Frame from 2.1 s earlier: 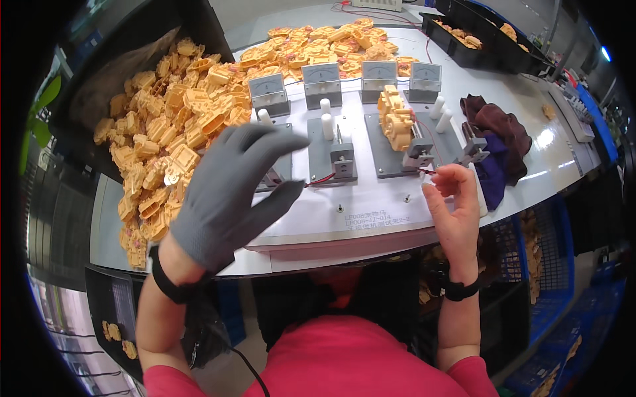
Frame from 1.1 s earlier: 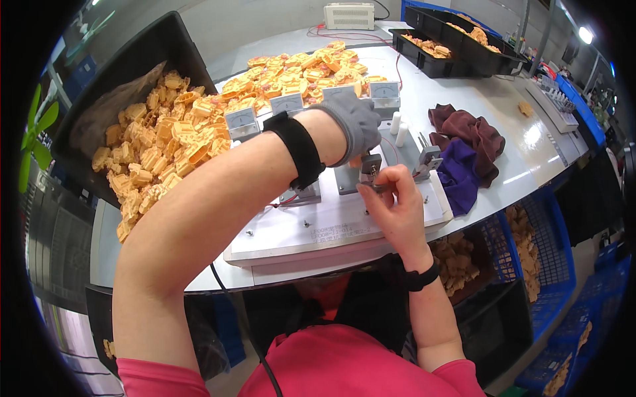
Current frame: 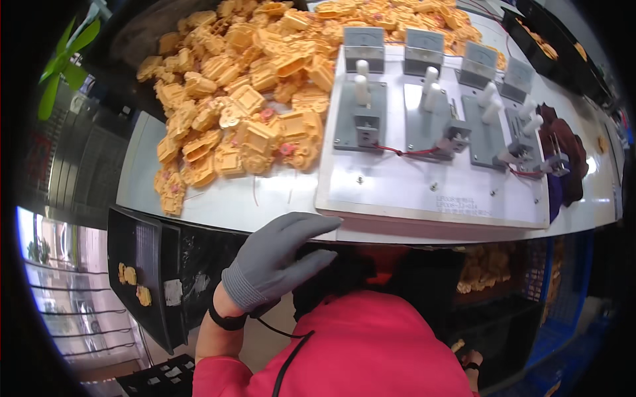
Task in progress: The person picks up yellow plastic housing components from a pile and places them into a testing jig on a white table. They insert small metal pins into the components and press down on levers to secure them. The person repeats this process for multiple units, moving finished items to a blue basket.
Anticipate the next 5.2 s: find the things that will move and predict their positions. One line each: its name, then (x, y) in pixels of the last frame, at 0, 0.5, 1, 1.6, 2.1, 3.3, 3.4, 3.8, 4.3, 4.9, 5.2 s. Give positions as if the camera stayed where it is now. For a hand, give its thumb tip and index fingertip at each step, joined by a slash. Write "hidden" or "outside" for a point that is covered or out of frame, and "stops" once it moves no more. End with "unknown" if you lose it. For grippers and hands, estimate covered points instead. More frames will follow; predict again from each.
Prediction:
yellow plastic housing: (256, 144) (273, 135) (287, 209) (300, 174) (280, 121) (334, 50) (338, 49) (368, 60) (373, 83) (376, 87) (376, 87)
yellow plastic housing: (298, 139) (298, 139) (298, 139) (298, 139) (298, 139) (298, 139) (298, 139) (298, 139) (298, 139) (306, 168) (311, 181)
gray sliding jig lever: (368, 137) (368, 137) (368, 137) (368, 137) (381, 137) (372, 151) (371, 153) (376, 150) (377, 137) (386, 136) (386, 136)
left hand: (329, 259)/(332, 221) (276, 162)/(253, 113) (280, 225)/(271, 174) (273, 186)/(295, 162) (243, 123)/(280, 117) (306, 26)/(320, 45) (315, 22)/(319, 40) (367, 54)/(348, 37) (363, 93)/(354, 60) (325, 205)/(303, 165) (323, 203)/(313, 168)
right hand: (478, 347)/(477, 349) (478, 279)/(478, 268) (385, 272)/(385, 217) (399, 179)/(405, 134) (379, 176)/(387, 128) (373, 185)/(377, 145) (372, 186)/(376, 146) (371, 186)/(374, 147) (385, 174)/(397, 138) (381, 183)/(388, 179) (384, 181)/(389, 177)

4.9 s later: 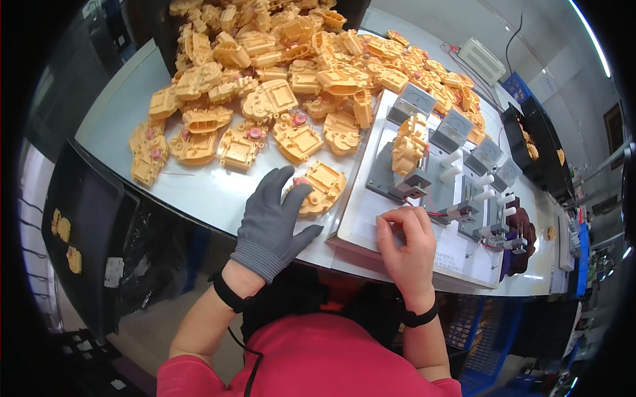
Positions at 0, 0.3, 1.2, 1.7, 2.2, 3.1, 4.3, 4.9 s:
yellow plastic housing: (318, 189) (316, 201) (298, 200) (288, 193) (329, 169) (449, 130) (456, 170) (456, 170)
gray sliding jig lever: (463, 212) (463, 212) (463, 212) (463, 212) (463, 212) (456, 226) (461, 214) (461, 214)
left hand: (314, 226)/(309, 183) (310, 223)/(313, 188) (255, 188)/(299, 182) (250, 179)/(296, 172) (289, 147)/(349, 160) (462, 110)/(439, 114) (476, 152)/(468, 126) (288, 168)/(295, 155)
right hand: (379, 223)/(387, 222) (382, 222)/(388, 220) (381, 222)/(388, 221) (383, 221)/(389, 220) (456, 225)/(470, 208) (439, 244)/(454, 218) (446, 233)/(459, 218) (431, 242)/(435, 240)

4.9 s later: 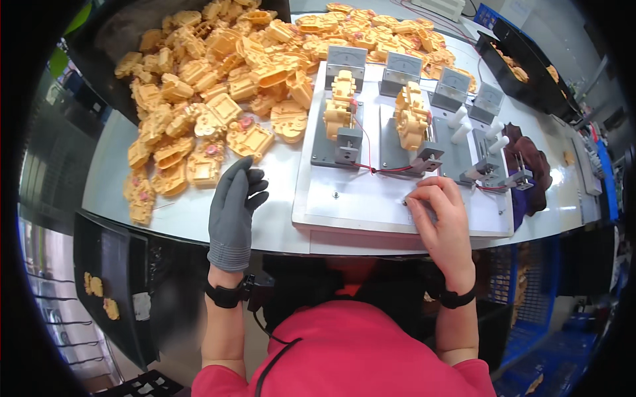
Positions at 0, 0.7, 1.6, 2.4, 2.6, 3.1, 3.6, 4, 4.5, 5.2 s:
yellow plastic housing: (249, 139) (249, 139) (249, 139) (240, 141) (253, 169) (430, 200) (476, 161) (420, 89) (428, 79) (474, 106)
gray sliding jig lever: (482, 172) (482, 172) (482, 172) (482, 172) (482, 172) (482, 172) (481, 174) (481, 176) (480, 184) (480, 191)
left hand: (238, 173)/(248, 158) (178, 135)/(191, 106) (205, 118)/(206, 96) (247, 152)/(236, 130) (213, 166)/(239, 136) (381, 202)/(378, 146) (455, 182)/(474, 122) (411, 100)/(404, 77) (421, 49)/(423, 73) (476, 126)/(473, 93)
right hand: (412, 204)/(416, 200) (258, 305)/(258, 285) (258, 310)/(261, 285) (397, 285)/(379, 270) (408, 269)/(399, 241) (453, 224)/(449, 186) (476, 220)/(522, 189) (476, 182)/(491, 162) (470, 194)/(481, 176) (468, 198)/(480, 185)

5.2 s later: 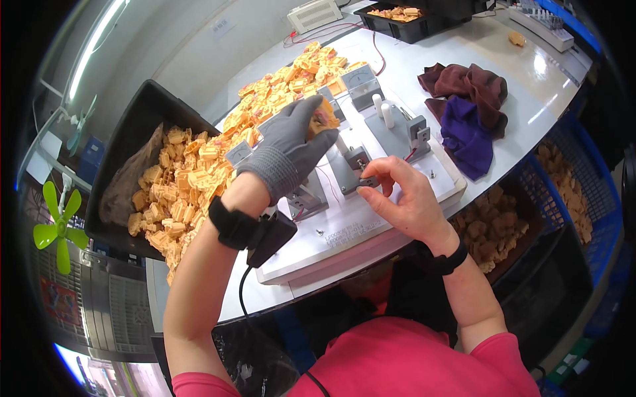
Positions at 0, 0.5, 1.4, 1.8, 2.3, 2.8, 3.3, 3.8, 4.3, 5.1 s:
yellow plastic housing: (321, 116) (337, 134) (334, 141) stops
gray sliding jig lever: (368, 182) (367, 180) (357, 167) stops
left hand: (329, 132)/(318, 105) (341, 148)/(335, 131) (268, 260)/(259, 244) (271, 266)/(261, 248) (265, 266)/(259, 246) (267, 266)/(260, 246) (269, 265)/(261, 246) (256, 264)/(256, 248) (254, 260)/(252, 251) (270, 253)/(269, 248)
right hand: (363, 195)/(368, 176) (364, 191)/(366, 173) (381, 201)/(381, 196) (394, 200)/(391, 196) (391, 202)/(388, 194) (391, 206)/(391, 197) (342, 234)/(336, 223) (326, 238)/(327, 234) (315, 237)/(318, 234) (316, 235)/(321, 234)

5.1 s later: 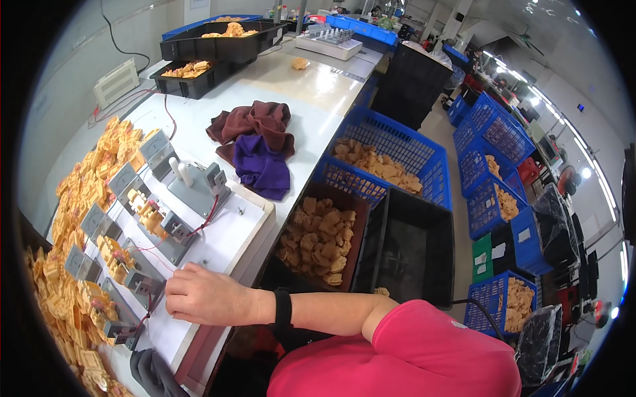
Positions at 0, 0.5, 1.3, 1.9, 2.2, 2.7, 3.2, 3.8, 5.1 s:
left hand: (154, 356)/(150, 351) (155, 356)/(151, 353) (171, 358)/(148, 348) (166, 352)/(159, 349) (164, 351)/(160, 349) stops
right hand: (177, 315)/(180, 312) (179, 317)/(179, 311) (182, 291)/(174, 289) (185, 293)/(180, 289) (186, 293)/(182, 290) (184, 295)/(179, 293) (190, 308)/(185, 303) (188, 306)/(187, 302) (206, 244)/(210, 238)

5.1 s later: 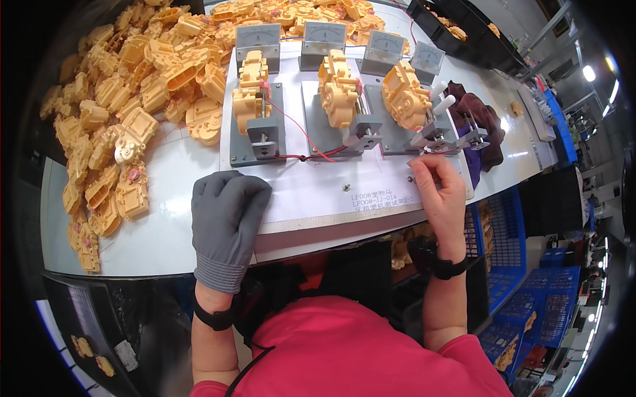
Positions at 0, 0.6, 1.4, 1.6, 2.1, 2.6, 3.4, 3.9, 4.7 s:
left hand: (262, 195)/(259, 189) (258, 197)/(256, 191) (258, 199)/(256, 189) (260, 199)/(257, 189) (261, 199)/(258, 189) (265, 202)/(260, 195) (256, 202)/(250, 193) (232, 190)/(229, 185) (234, 184)/(228, 181)
right hand: (413, 166)/(416, 165) (434, 162)/(427, 166) (437, 164)/(430, 166) (436, 164)/(429, 164) (436, 162)/(432, 153) (437, 161)/(432, 155) (425, 166)/(429, 184) (409, 163)/(415, 178) (410, 164)/(416, 177)

